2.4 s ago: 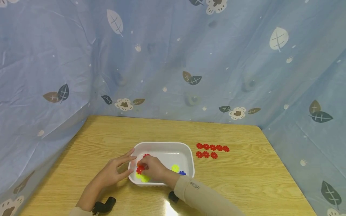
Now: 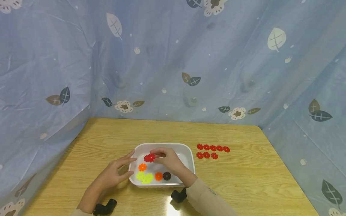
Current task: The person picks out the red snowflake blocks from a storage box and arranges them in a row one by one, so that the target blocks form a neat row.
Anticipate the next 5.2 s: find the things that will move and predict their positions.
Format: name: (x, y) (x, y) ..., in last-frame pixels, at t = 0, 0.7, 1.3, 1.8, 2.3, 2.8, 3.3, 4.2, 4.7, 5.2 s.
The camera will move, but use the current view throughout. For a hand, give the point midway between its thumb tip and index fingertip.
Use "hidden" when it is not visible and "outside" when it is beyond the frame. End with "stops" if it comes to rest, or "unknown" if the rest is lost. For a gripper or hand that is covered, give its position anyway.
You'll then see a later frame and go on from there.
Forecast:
red snowflake block: (151, 158) (188, 148) (216, 149) (222, 154) stops
right hand: (152, 158) (190, 149) (218, 150) (226, 154) (227, 155) (228, 155) (223, 151) (176, 152) (150, 149) (145, 152)

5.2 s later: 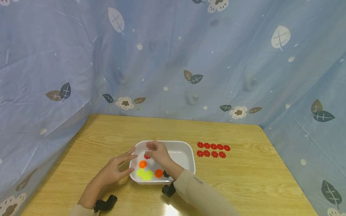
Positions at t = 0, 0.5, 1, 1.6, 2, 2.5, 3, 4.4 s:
red snowflake block: (147, 156) (147, 155) (148, 157) (149, 158) (152, 154) (176, 147) (208, 147) (231, 155)
right hand: (145, 150) (147, 154) (147, 158) (148, 161) (153, 155) (178, 147) (210, 148) (234, 156)

